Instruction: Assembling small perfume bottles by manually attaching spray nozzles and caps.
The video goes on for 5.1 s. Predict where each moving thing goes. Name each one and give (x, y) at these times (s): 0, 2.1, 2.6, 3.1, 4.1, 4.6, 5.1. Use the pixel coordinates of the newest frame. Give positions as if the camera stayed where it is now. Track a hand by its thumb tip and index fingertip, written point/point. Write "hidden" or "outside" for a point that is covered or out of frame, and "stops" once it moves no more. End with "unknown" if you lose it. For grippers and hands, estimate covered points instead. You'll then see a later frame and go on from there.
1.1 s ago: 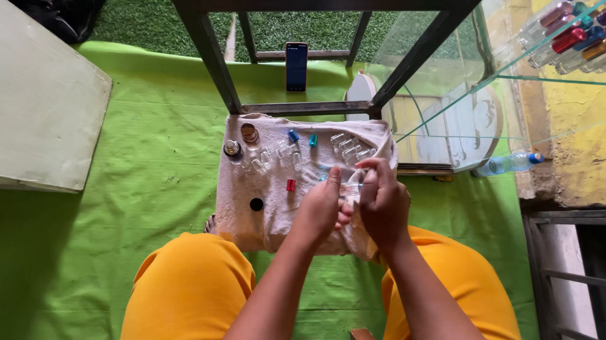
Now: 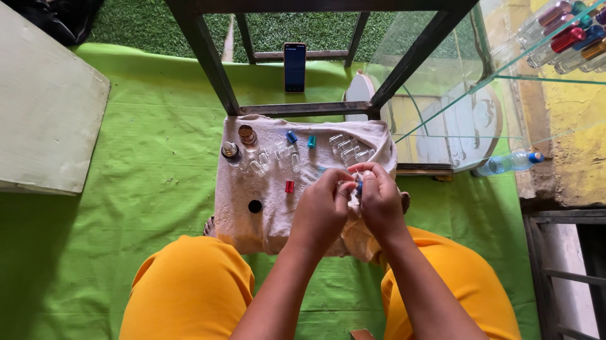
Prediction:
small glass bottle with blue cap: (357, 187) outside outside outside stops
pale pink towel: (282, 191) (375, 138) (375, 138) (375, 138) (322, 198) (322, 191) (345, 185)
right hand: (367, 175)/(350, 172) outside outside outside (410, 150)/(399, 145) (487, 156)/(479, 151) (496, 132)/(495, 144)

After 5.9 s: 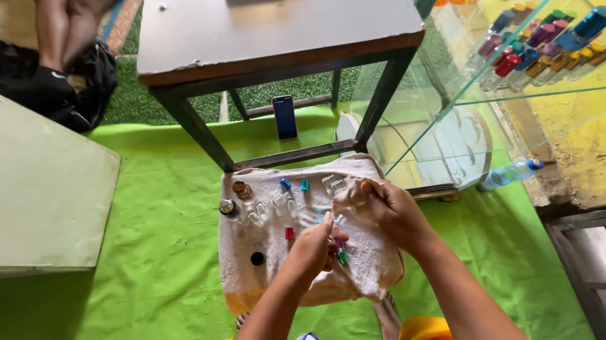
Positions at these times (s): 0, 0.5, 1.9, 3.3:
pale pink towel: (308, 231) (298, 236) (296, 228) (296, 226)
small clear glass bottle: (333, 222) (328, 222) (340, 217) (341, 210)
left hand: (330, 218)/(347, 243) (321, 211)/(333, 242) (351, 222)/(333, 235) (345, 213)/(341, 214)
right hand: (361, 189)/(361, 208) (352, 194)/(325, 214) (348, 204)/(359, 230) (342, 198)/(352, 229)

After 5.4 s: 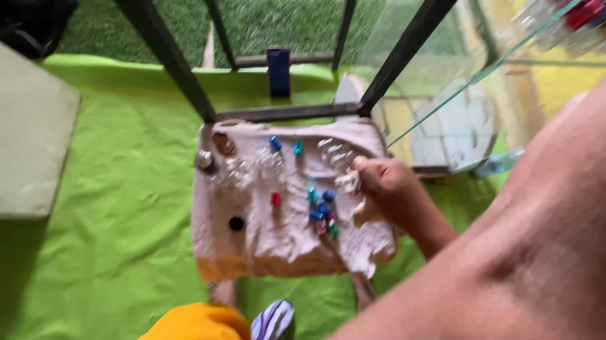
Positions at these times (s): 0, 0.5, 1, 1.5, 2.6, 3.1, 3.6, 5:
small clear glass bottle: hidden (342, 184) (349, 183) (361, 185) (336, 195) (336, 183) (350, 193) (321, 171)
left hand: outside (339, 162)/(347, 209) (362, 191)/(338, 187) (355, 199)/(351, 188) (343, 204)/(339, 192) (341, 192)/(340, 176) (362, 207)/(352, 170) (334, 187)/(329, 159)
right hand: (359, 164)/(368, 194) (347, 165)/(354, 195) (358, 165)/(371, 201) (358, 169)/(353, 199) (356, 191)/(351, 179) (344, 188)/(346, 180) (349, 179)/(349, 175) (341, 180)/(331, 173)

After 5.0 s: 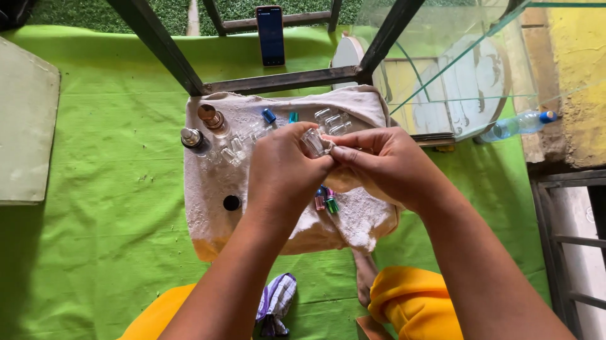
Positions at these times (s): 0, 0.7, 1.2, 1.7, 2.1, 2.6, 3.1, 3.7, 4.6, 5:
small clear glass bottle: (313, 143) (327, 131) (314, 160) (327, 157) (338, 154) (352, 136) (317, 168) (330, 162) (320, 161) (325, 167)
left hand: (327, 159)/(321, 129) (342, 134)/(337, 118) (326, 157)/(333, 143) (310, 153)/(326, 152) (337, 156)/(343, 137) (331, 136)/(349, 139) (313, 150)/(322, 139) (341, 164)/(338, 166) (346, 162)/(343, 159) (344, 171)/(348, 170)
right hand: (336, 151)/(324, 144) (347, 131)/(340, 123) (381, 118)/(374, 117) (378, 115)/(370, 116) (376, 115)/(368, 119) (372, 117)/(366, 121) (341, 170)/(329, 161) (353, 139)/(346, 137) (353, 168)/(339, 156) (343, 165)/(330, 145)

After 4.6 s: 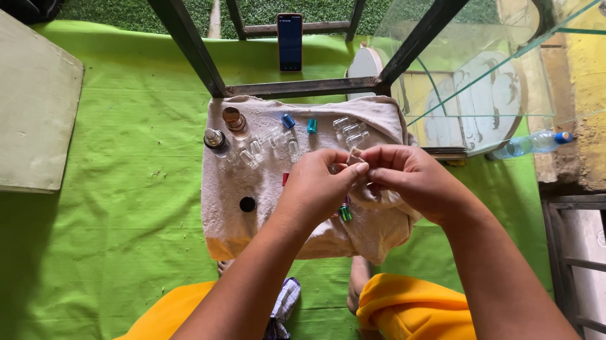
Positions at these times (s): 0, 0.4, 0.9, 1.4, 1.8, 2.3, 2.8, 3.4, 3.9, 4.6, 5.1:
small clear glass bottle: (337, 168) (341, 175) (334, 171) (327, 167) (328, 172) (342, 157) (349, 161) (351, 164) (346, 165) (351, 164) (352, 178)
left hand: (363, 171)/(359, 168) (360, 180)/(363, 179) (343, 155)/(346, 165) (355, 163)/(354, 159) (335, 153)/(330, 147) (338, 152)/(332, 140) (348, 151)/(342, 145) (351, 142)/(347, 164) (355, 152)/(347, 154) (367, 168)/(360, 148) (353, 157)/(350, 187)
right hand: (368, 177)/(355, 164) (360, 173)/(347, 153) (371, 170)/(358, 164) (364, 177)/(358, 183) (363, 168)/(358, 162) (369, 162)/(368, 152) (368, 166)/(367, 157) (365, 167)/(362, 157) (365, 179)/(364, 174) (373, 177)/(370, 176) (372, 174)/(367, 177)

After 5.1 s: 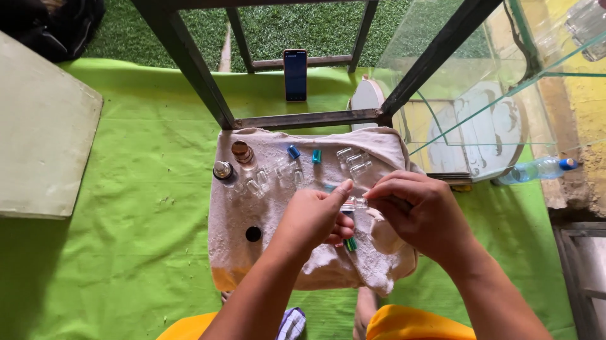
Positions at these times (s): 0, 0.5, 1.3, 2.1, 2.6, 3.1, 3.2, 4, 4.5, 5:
pale pink towel: (311, 208) (310, 208) (315, 208) (308, 201) (313, 203) (311, 199) (313, 199) (312, 196) (303, 195) (307, 197)
small clear glass bottle: (353, 203) (351, 213) (360, 217) (337, 178) (291, 176) (291, 187) (292, 189) (292, 205) hidden hidden
red metallic cap: hidden (293, 208) (293, 208) hidden hidden hidden hidden hidden (319, 174) (327, 183)
left hand: (354, 183)/(352, 212) (351, 194)/(349, 238) (357, 187)/(350, 235) (350, 186)/(346, 164) (286, 157)/(292, 162) (296, 174)/(300, 168) (311, 178)/(311, 173) (296, 171)/(296, 171) (323, 175)/(321, 170) (325, 163)/(329, 182)
right hand: (371, 200)/(367, 203) (370, 209)/(364, 214) (370, 217)/(383, 240) (379, 218)/(378, 225) (374, 225)/(366, 207) (364, 196)/(358, 187) (359, 201)/(353, 190) (302, 218)/(307, 216) (319, 180)/(316, 180) (351, 190)/(347, 179)

